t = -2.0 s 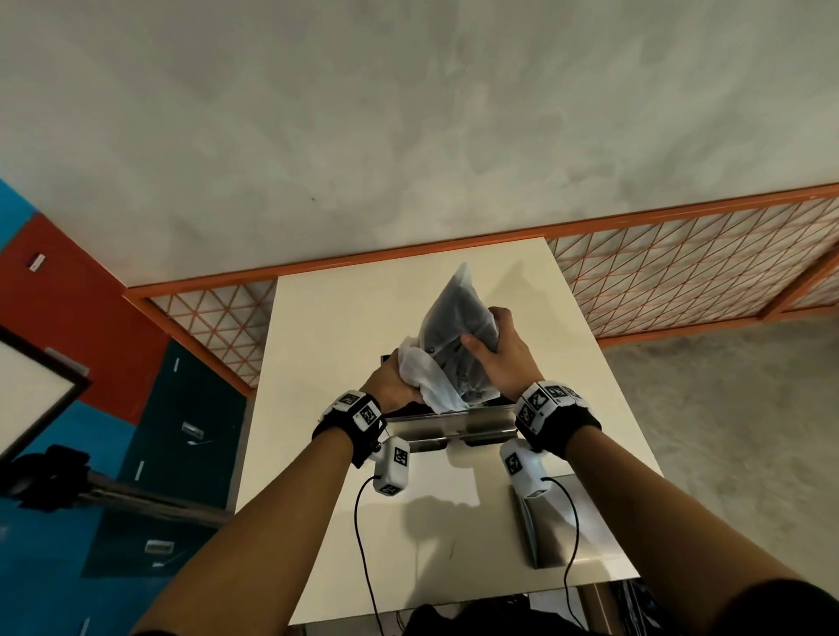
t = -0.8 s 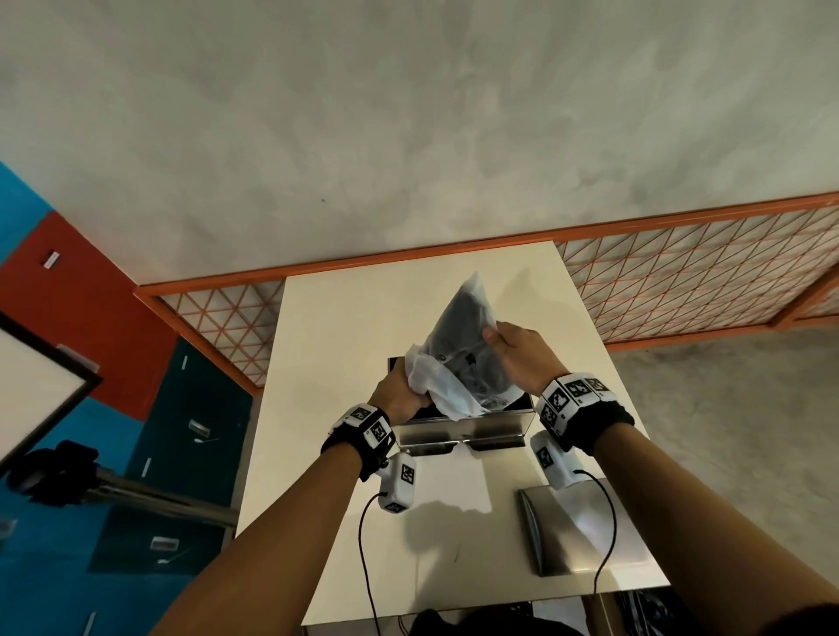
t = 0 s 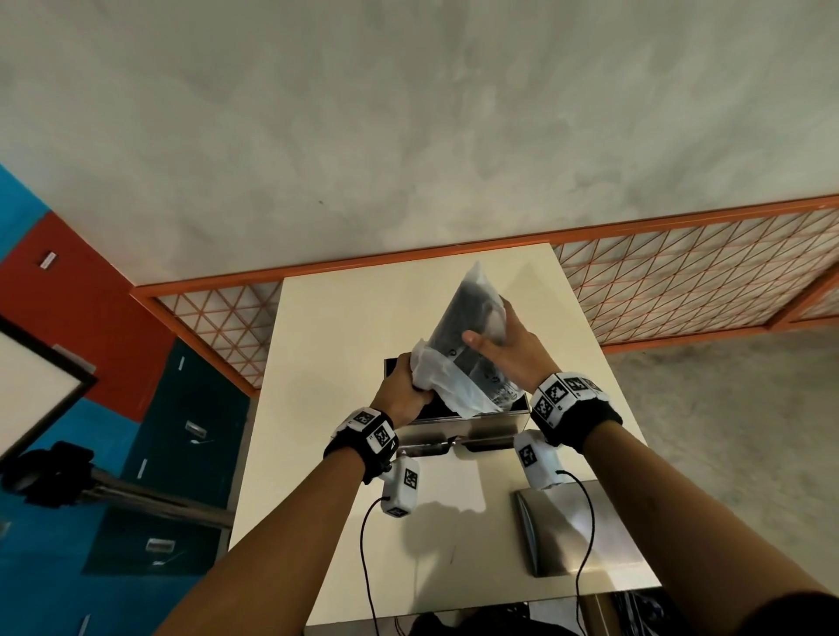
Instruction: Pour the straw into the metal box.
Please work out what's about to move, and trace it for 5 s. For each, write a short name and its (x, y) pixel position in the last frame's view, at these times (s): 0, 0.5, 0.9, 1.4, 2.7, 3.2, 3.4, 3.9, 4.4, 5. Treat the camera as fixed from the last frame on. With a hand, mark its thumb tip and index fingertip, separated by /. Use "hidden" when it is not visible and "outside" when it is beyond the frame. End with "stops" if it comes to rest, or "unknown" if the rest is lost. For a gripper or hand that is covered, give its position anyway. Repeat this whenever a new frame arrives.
translucent white plastic bag: (467, 349) (455, 352) (458, 365) (465, 363) (463, 363) (456, 358) (453, 352) (469, 364) (450, 356) (443, 340)
large bundle of black straws: (468, 349) (458, 354) (458, 365) (464, 367) (461, 378) (454, 387) (452, 386) (456, 387) (448, 383) (449, 387)
left hand: (434, 393)/(420, 359) (430, 395)/(421, 353) (432, 403)/(432, 371) (441, 398)/(423, 358) (430, 409)/(429, 390) (437, 413)/(428, 384) (439, 413)/(425, 379) (445, 416)/(424, 373) (451, 414)/(430, 365) (433, 399)/(422, 369)
right hand: (465, 332)/(489, 297) (461, 317)/(472, 291) (469, 320)/(465, 310) (473, 326)/(479, 301) (475, 324)/(476, 306) (467, 328)/(471, 349) (457, 326)/(470, 344) (472, 394)/(486, 372) (461, 367)/(458, 345) (462, 333)/(466, 338)

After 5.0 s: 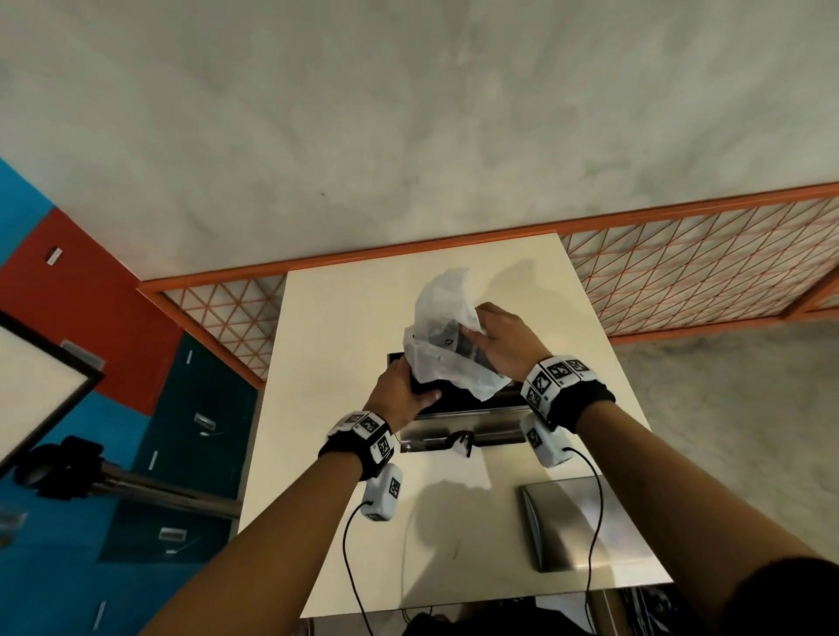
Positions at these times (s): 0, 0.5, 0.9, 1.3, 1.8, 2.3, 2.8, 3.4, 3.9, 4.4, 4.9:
translucent white plastic bag: (446, 336) (439, 343) (450, 322) (488, 333) (467, 344) (408, 340) (415, 340) (272, 479) (251, 559) (281, 551) (276, 505)
left hand: (437, 394)/(425, 364) (443, 403)/(426, 362) (441, 402)/(425, 368) (428, 414)/(414, 403) (397, 433)/(411, 428) (406, 429)/(398, 423) (409, 411)/(397, 382) (310, 446)/(314, 435) (221, 583)/(228, 586) (261, 609)/(243, 603) (352, 448)/(326, 413)
right hand: (465, 328)/(470, 333) (448, 367)/(444, 329) (459, 312)/(462, 324) (498, 334)/(500, 327) (475, 346)/(487, 353) (456, 318)/(472, 334) (462, 313)/(469, 323) (350, 412)/(357, 433) (338, 480)/(355, 491) (357, 503)/(365, 475) (431, 389)/(419, 388)

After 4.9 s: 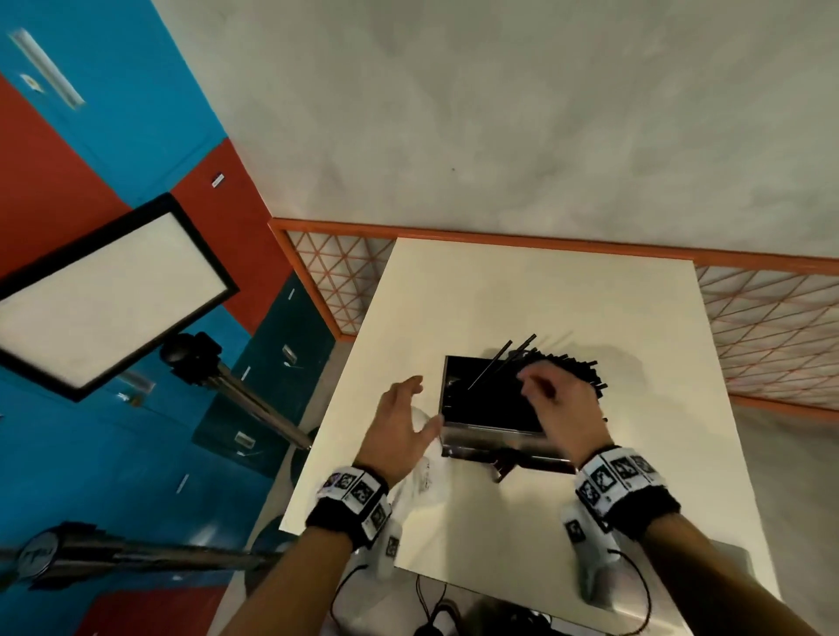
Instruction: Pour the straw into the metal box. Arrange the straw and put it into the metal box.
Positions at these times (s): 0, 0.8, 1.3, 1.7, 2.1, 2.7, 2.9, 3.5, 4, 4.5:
large bundle of black straws: (522, 389) (524, 385) (529, 386) (540, 390) (537, 389) (537, 386) (539, 386) (539, 383) (539, 383) (536, 391)
left hand: (436, 417)/(419, 377) (526, 427)/(500, 366) (518, 412)/(500, 370) (524, 433)/(498, 363) (526, 434)/(497, 363) (531, 433)/(500, 363) (529, 434)/(504, 362) (532, 428)/(519, 368) (511, 413)/(503, 367) (506, 408)/(505, 367)
right hand: (530, 384)/(519, 380) (545, 362)/(549, 350) (561, 354)/(560, 349) (573, 377)/(600, 372) (547, 399)/(575, 387) (526, 425)/(539, 394) (529, 414)/(535, 403) (527, 391)/(530, 385) (528, 388)/(525, 399) (568, 400)/(592, 371)

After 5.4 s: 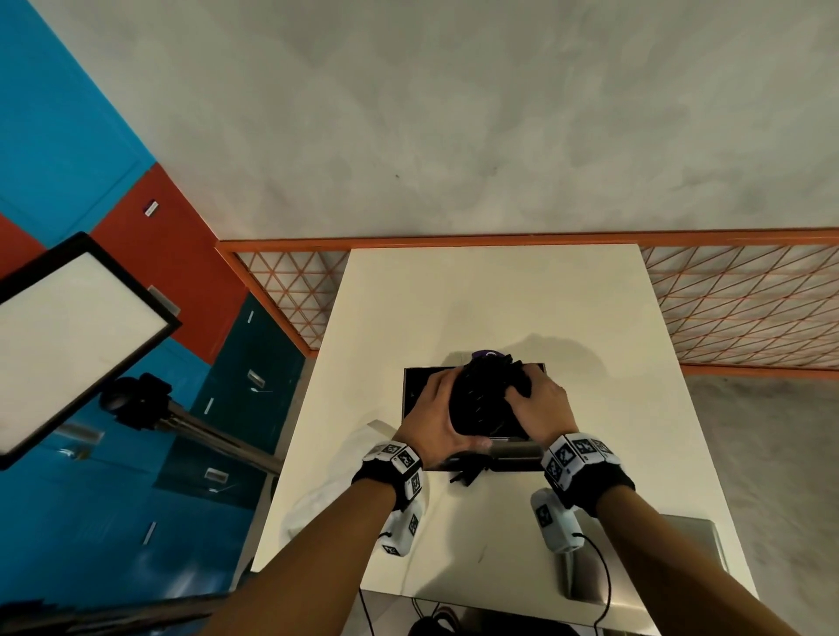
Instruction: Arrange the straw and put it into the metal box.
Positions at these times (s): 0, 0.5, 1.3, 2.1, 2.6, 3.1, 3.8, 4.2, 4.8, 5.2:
large bundle of black straws: (488, 393) (485, 393) (485, 395) (482, 390) (477, 384) (487, 393) (501, 399) (504, 402) (501, 404) (497, 406)
handful of black straws: (467, 471) (467, 471) (467, 471) (467, 471) (467, 471) (467, 471) (467, 471) (447, 514) (443, 525) (438, 525)
left hand: (491, 442)/(463, 366) (491, 438)/(457, 365) (490, 438)/(457, 366) (489, 434)/(458, 363) (483, 429)/(453, 360) (483, 429)/(463, 367) (488, 437)/(462, 371) (486, 441)/(462, 375) (484, 441)/(464, 376) (473, 441)/(456, 381)
right hand: (508, 386)/(512, 375) (489, 391)/(502, 372) (495, 458)/(487, 406) (503, 411)/(492, 397) (486, 374)/(485, 388) (512, 384)/(521, 391) (472, 491)/(480, 510) (456, 465)/(461, 482) (460, 470)/(459, 480) (434, 503)/(435, 517)

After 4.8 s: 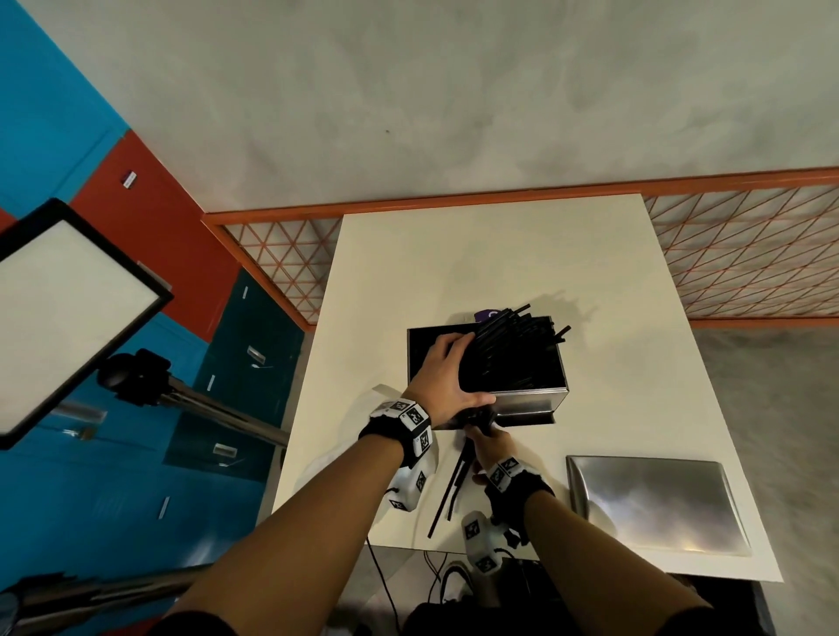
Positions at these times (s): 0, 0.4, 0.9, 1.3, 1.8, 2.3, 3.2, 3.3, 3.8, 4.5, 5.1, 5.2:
handful of black straws: (459, 472) (454, 474) (418, 526) (365, 583) (355, 590) (551, 308) (525, 307) (528, 309) (531, 303) (525, 314) hidden hidden
left hand: (493, 395)/(469, 332) (482, 396)/(462, 338) (444, 382)/(440, 349) (419, 374)/(424, 353) (410, 375)/(419, 364) (449, 355)/(449, 331) (466, 360)/(478, 320) (468, 357)/(476, 326) (454, 366)/(464, 342) (453, 369)/(472, 333) (492, 389)/(467, 329) (490, 406)/(472, 329)
right hand: (469, 427)/(468, 437) (444, 460)/(446, 473) (407, 540)/(413, 550) (369, 547)/(370, 549) (376, 521)/(380, 525) (486, 302)/(490, 310) (470, 357)/(477, 363) (466, 357)/(473, 361) (500, 324)/(500, 348) (591, 270)/(598, 268) (527, 308)/(525, 298) (530, 313)/(524, 314)

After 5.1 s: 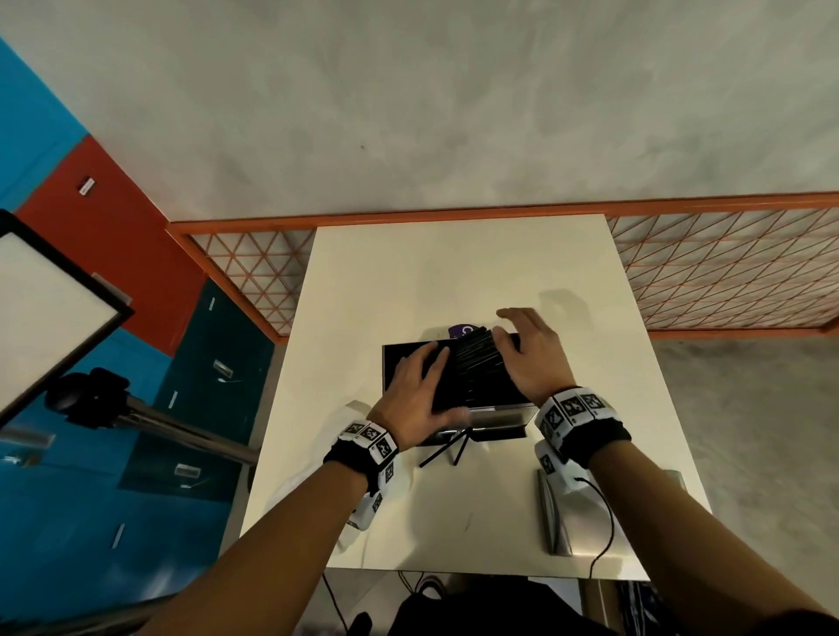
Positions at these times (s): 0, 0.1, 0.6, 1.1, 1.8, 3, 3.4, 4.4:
few loose black straws: (450, 447) (450, 447) (441, 449) (443, 472) (430, 438) hidden hidden hidden
left hand: (466, 406)/(442, 346) (464, 423)/(447, 346) (464, 411)/(445, 336) (465, 411)/(443, 339) (457, 381)/(442, 339) (437, 395)/(434, 351) (452, 405)/(443, 344) (451, 408)/(447, 341)
right hand: (500, 327)/(497, 316) (503, 333)/(497, 334) (466, 436)/(455, 421) (468, 443)/(467, 443) (450, 451)/(457, 448) (508, 336)/(511, 325) (500, 335)/(495, 328) (515, 327)/(508, 319)

